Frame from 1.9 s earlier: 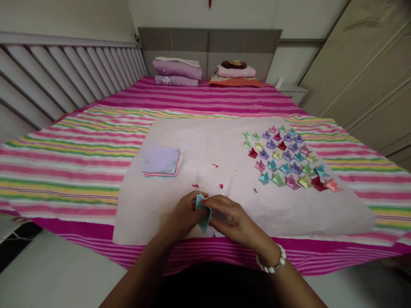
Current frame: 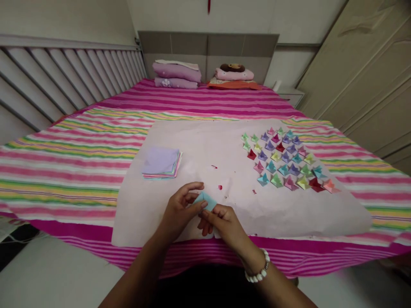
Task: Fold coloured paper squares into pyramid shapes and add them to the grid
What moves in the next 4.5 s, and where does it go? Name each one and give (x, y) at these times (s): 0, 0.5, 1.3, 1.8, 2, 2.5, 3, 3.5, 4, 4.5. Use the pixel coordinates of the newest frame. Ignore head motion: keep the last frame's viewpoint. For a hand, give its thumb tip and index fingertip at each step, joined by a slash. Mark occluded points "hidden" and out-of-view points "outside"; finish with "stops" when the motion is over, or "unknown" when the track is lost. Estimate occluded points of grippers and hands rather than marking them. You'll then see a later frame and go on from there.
left hand: (207, 202)/(203, 185) (207, 205)/(208, 202) (201, 202)/(208, 201) (206, 208)/(207, 199) (205, 207)/(208, 198) (208, 202)/(208, 206) (210, 200)/(207, 194) (207, 204)/(201, 206) (206, 199)/(204, 198) (208, 204)/(212, 196)
right hand: (201, 210)/(200, 224) (202, 208)/(201, 223) (217, 204)/(218, 203) (212, 205)/(212, 197) (212, 205)/(211, 195) (210, 204)/(214, 207) (213, 199)/(216, 203) (212, 199)/(214, 207) (211, 201)/(213, 200) (213, 203)/(210, 199)

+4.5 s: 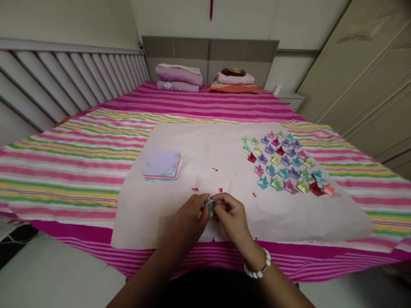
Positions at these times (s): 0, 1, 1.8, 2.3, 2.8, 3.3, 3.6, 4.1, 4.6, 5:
left hand: (208, 206)/(212, 199) (208, 203)/(202, 186) (208, 204)/(204, 196) (209, 206)/(208, 205) (208, 203)/(209, 204) (209, 206)/(210, 198) (207, 206)/(211, 195) (208, 201)/(207, 206) (203, 196)/(205, 196) (205, 204)/(208, 202)
right hand: (213, 206)/(210, 201) (206, 209)/(209, 212) (206, 207)/(210, 215) (210, 209)/(212, 202) (215, 205)/(216, 203) (210, 206)/(212, 199) (211, 205)/(209, 196) (208, 204)/(211, 207) (213, 199)/(213, 197) (214, 197)/(215, 197)

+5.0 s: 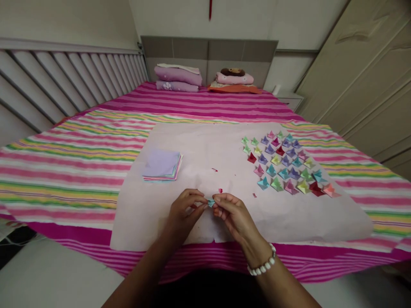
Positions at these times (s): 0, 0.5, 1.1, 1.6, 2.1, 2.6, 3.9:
light blue folded paper: (211, 203) (207, 205) (211, 200) (212, 193) (211, 190) stops
left hand: (205, 205)/(208, 203) (205, 203)/(208, 203) (208, 198)/(213, 200) (210, 192)/(212, 193) (208, 190)/(212, 190) (207, 189)/(206, 189) (204, 194)/(210, 190)
right hand: (215, 198)/(215, 198) (212, 202)/(210, 198) (214, 198)/(213, 200) (215, 193)/(216, 192) (214, 189)/(210, 190) (215, 188)/(213, 190) (217, 190)/(212, 190)

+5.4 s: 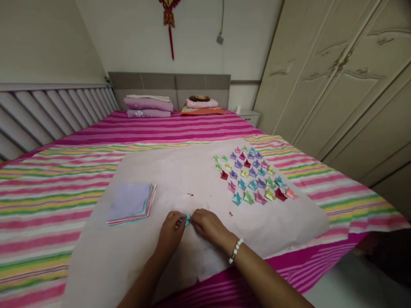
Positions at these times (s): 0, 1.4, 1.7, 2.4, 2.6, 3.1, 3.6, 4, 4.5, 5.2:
light blue folded paper: (187, 220) (232, 147) (230, 152) stops
lavender paper square: (129, 201) (129, 201) (129, 201) (129, 201) (129, 201) (129, 201) (131, 202) (129, 202) (101, 200) (178, 223)
right hand: (196, 221)/(191, 226) (232, 148)/(234, 146) (231, 149)/(232, 147) (176, 197)/(170, 197) (164, 207)/(156, 204) (154, 212)/(146, 204) (156, 215)/(145, 207) (158, 218)/(146, 207) (156, 215)/(148, 203) (191, 209)/(187, 210)

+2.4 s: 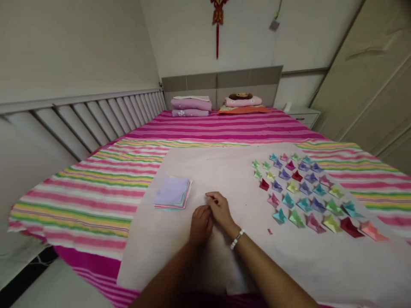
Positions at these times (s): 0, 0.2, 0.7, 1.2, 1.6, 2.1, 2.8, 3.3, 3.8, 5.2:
lavender paper square: (171, 191) (171, 191) (171, 191) (172, 191) (171, 192) (153, 185) (215, 225) (228, 232) (223, 241) (210, 234)
left hand: (209, 217)/(214, 211) (185, 208)/(191, 203) (172, 201)/(175, 193) (178, 204)/(176, 194) (178, 203)/(177, 194) (151, 188)/(156, 192) (214, 236)/(216, 221) (214, 230)/(213, 213) (213, 245)/(211, 217) (209, 230)/(216, 221)
right hand: (210, 196)/(205, 195) (198, 203)/(192, 198) (189, 205)/(183, 196) (190, 208)/(182, 198) (192, 211)/(183, 199) (191, 208)/(185, 195) (228, 214)/(223, 213) (247, 221)/(241, 211) (241, 247)/(240, 220) (233, 254)/(221, 249)

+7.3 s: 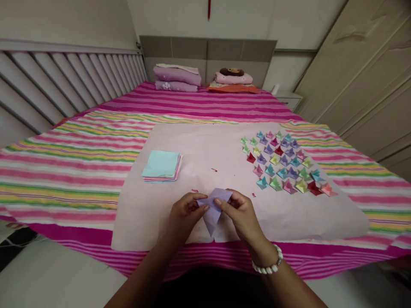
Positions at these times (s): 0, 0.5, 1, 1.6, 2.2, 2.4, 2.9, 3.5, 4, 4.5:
left hand: (210, 207)/(207, 198) (205, 199)/(205, 198) (206, 201)/(210, 191) (207, 202)/(213, 192) (210, 203)/(211, 198) (208, 202)/(209, 204) (205, 200)/(207, 204) (205, 200)/(206, 207) (207, 200)/(210, 205) (200, 196)/(211, 196)
right hand: (216, 200)/(217, 200) (212, 199)/(214, 206) (213, 197)/(213, 203) (214, 196)/(213, 201) (209, 199)/(210, 190) (212, 198)/(209, 196) (211, 204)/(209, 196) (213, 198)/(209, 195) (213, 196)/(213, 200) (210, 199)/(212, 201)

